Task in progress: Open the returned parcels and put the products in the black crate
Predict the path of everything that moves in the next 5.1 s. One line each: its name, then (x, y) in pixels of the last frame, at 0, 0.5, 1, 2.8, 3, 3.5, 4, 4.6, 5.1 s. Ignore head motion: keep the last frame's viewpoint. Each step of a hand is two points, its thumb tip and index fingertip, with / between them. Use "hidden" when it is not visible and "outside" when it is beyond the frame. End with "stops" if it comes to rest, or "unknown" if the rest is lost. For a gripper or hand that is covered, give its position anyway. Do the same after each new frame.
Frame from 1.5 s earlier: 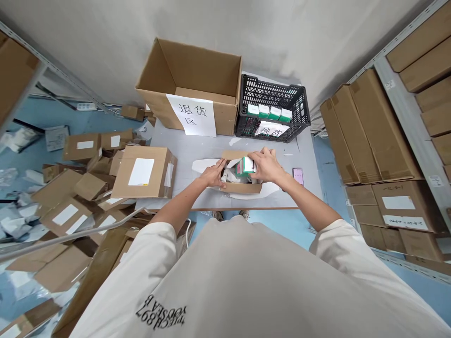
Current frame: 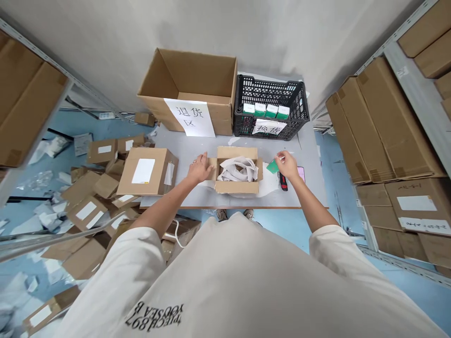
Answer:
small brown cardboard parcel: (237, 173) (238, 171) (239, 169) (202, 149) (199, 147) stops
green and white product box: (275, 164) (280, 162) (280, 162) (280, 162) (280, 162) (277, 163) (276, 161) (259, 168) (246, 172)
left hand: (212, 165)/(205, 153) (230, 181)/(227, 160) (226, 179)/(226, 161) (200, 167)/(206, 159) (210, 164)/(216, 158) (251, 166)/(256, 160) (274, 163)/(274, 155) (255, 169)/(257, 163) (241, 169)/(244, 166)
right hand: (274, 157)/(275, 155) (249, 164)/(249, 166) (253, 157)/(255, 153) (220, 157)/(222, 151) (235, 155)/(236, 151) (283, 160)/(287, 154) (280, 160)/(281, 155) (262, 169)/(265, 168) (248, 168)/(252, 171)

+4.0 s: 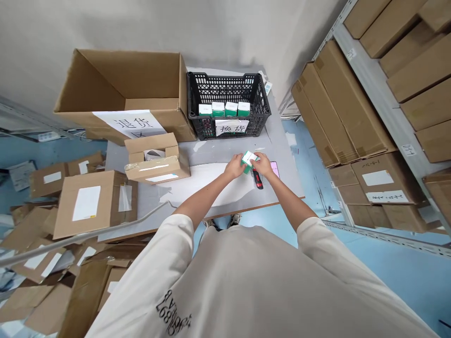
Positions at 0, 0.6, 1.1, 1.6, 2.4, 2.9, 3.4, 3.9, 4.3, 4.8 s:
green and white product box: (248, 161) (232, 172) (215, 180) (211, 180) (208, 182) (205, 183) (205, 184) (201, 186) (199, 187) (197, 188)
left hand: (244, 165)/(244, 156) (226, 175)/(227, 168) (209, 178)/(214, 173) (208, 177)/(209, 173) (208, 179)/(203, 176) (207, 182)/(214, 179) (209, 182)/(211, 175) (211, 183)/(207, 180) stops
right hand: (251, 160)/(252, 155) (233, 174)/(236, 172) (217, 176)/(222, 177) (222, 183)/(220, 174) (220, 181)/(218, 179) (218, 179)/(210, 170) (220, 175)/(217, 169) (221, 173)/(216, 167) (219, 171)/(216, 172) (221, 170)/(221, 168)

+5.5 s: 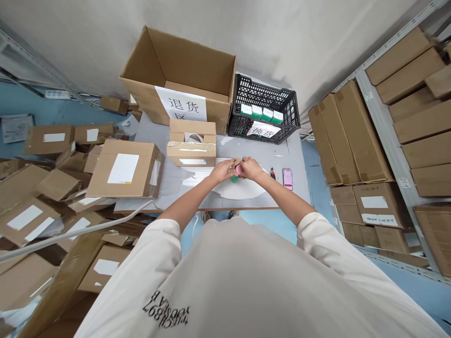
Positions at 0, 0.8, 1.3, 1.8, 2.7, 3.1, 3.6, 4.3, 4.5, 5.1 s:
green and white product box: (236, 175) (239, 174) (279, 174) stops
pink bottle: (239, 170) (240, 169) (254, 154) (250, 155) (244, 158) (242, 157) (243, 156) (243, 157) (243, 157) (244, 161)
left hand: (237, 176)/(235, 171) (237, 176)/(238, 163) (236, 176)/(237, 161) (240, 169)/(237, 152) (241, 145)/(231, 139) (247, 159)/(238, 152) (245, 157)/(241, 154) (247, 154)/(239, 151) (241, 147)/(238, 153) (249, 168)/(243, 156)
right hand: (240, 174)/(240, 166) (240, 174)/(240, 165) (261, 152)/(264, 140) (267, 148)/(272, 145) (249, 169)/(241, 165) (243, 169)/(243, 158) (247, 165)/(246, 156) (252, 161)/(247, 156) (256, 157)/(247, 155) (259, 157)/(253, 150)

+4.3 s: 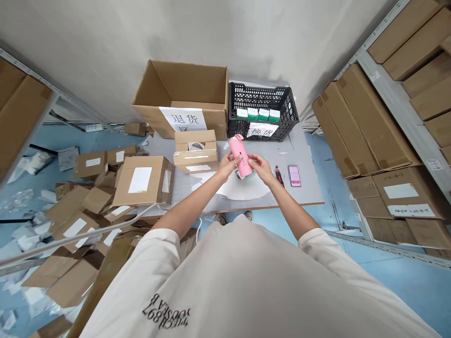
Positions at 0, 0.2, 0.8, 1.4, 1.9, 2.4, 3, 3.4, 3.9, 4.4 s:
green and white product box: (248, 170) (248, 170) (248, 170) (246, 161) (253, 163) (255, 160) (242, 169) (237, 172) (235, 175) (237, 176)
pink bottle: (241, 157) (241, 157) (244, 161) (253, 166) (265, 172) (268, 171) (262, 163) (258, 159) (243, 155) (238, 157)
left hand: (244, 154)/(238, 153) (238, 148)/(237, 154) (248, 167)/(243, 156) (248, 173)/(248, 161) (245, 182)/(242, 166) (246, 174)/(243, 159) (244, 174)/(244, 155) (238, 173)/(237, 167) (233, 173)/(233, 163) (233, 171)/(227, 167)
right hand: (248, 160)/(246, 156) (252, 155)/(245, 155) (255, 155)/(251, 149) (256, 159)/(260, 153) (267, 165)/(272, 160) (271, 165)/(275, 160) (264, 156)/(266, 148) (260, 150)/(264, 141) (246, 147)/(251, 136) (241, 153)/(247, 141)

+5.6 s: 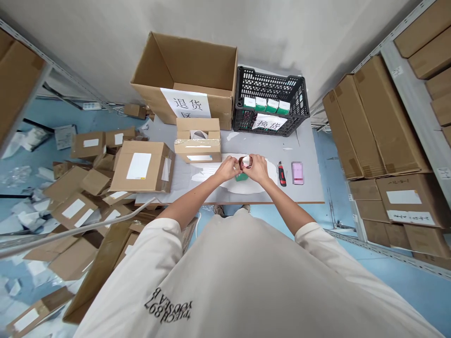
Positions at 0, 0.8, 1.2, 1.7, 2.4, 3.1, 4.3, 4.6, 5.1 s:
green and white product box: (242, 172) (242, 172) (242, 173) (242, 172) (243, 172) (244, 170) (225, 128) (216, 91) (204, 64)
left hand: (240, 173)/(238, 165) (237, 171)/(238, 165) (237, 171)/(240, 164) (242, 170)/(241, 165) (240, 173)/(239, 166) (241, 179)/(245, 164) (212, 131)/(207, 118) (203, 99)/(196, 88) (201, 85)/(200, 71)
right hand: (244, 167)/(247, 159) (246, 171)/(249, 167) (244, 174)/(245, 171) (245, 173)/(244, 165) (244, 175)/(245, 165) (249, 175)/(247, 163) (238, 135)/(243, 124) (229, 100)/(235, 81) (205, 69)/(213, 53)

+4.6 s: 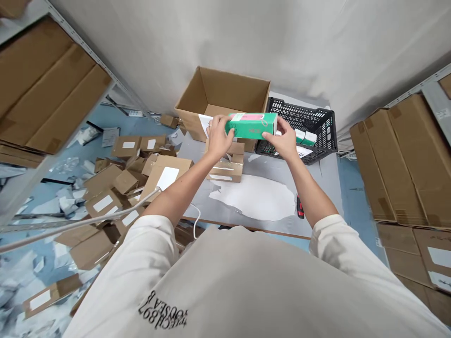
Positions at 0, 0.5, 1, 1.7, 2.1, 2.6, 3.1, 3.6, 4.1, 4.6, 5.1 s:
small brown cardboard parcel: (227, 163) (227, 163) (227, 163) (227, 163) (227, 163) (227, 163) (227, 163) (225, 161) (227, 161) (216, 143) (158, 152)
green and white product box: (252, 126) (243, 99) (276, 83) (332, 124) (319, 139) (319, 138) (322, 141) stops
left hand: (238, 129)/(232, 119) (236, 114)/(237, 102) (254, 110)/(257, 100) (289, 136)/(296, 132) (289, 139)/(294, 137) (285, 141)/(290, 139) (258, 145)/(264, 142) (211, 167)/(213, 158) (211, 170)/(210, 161) (198, 165)/(197, 155) (145, 185)/(142, 173)
right hand: (262, 134)/(269, 116) (243, 103)/(252, 90) (283, 85)/(290, 76) (329, 127)/(335, 119) (317, 145)/(317, 137) (319, 143)/(315, 141) (293, 139)/(289, 137) (243, 165)/(246, 162) (244, 168)/(248, 164) (241, 155)/(242, 153) (194, 159)/(194, 155)

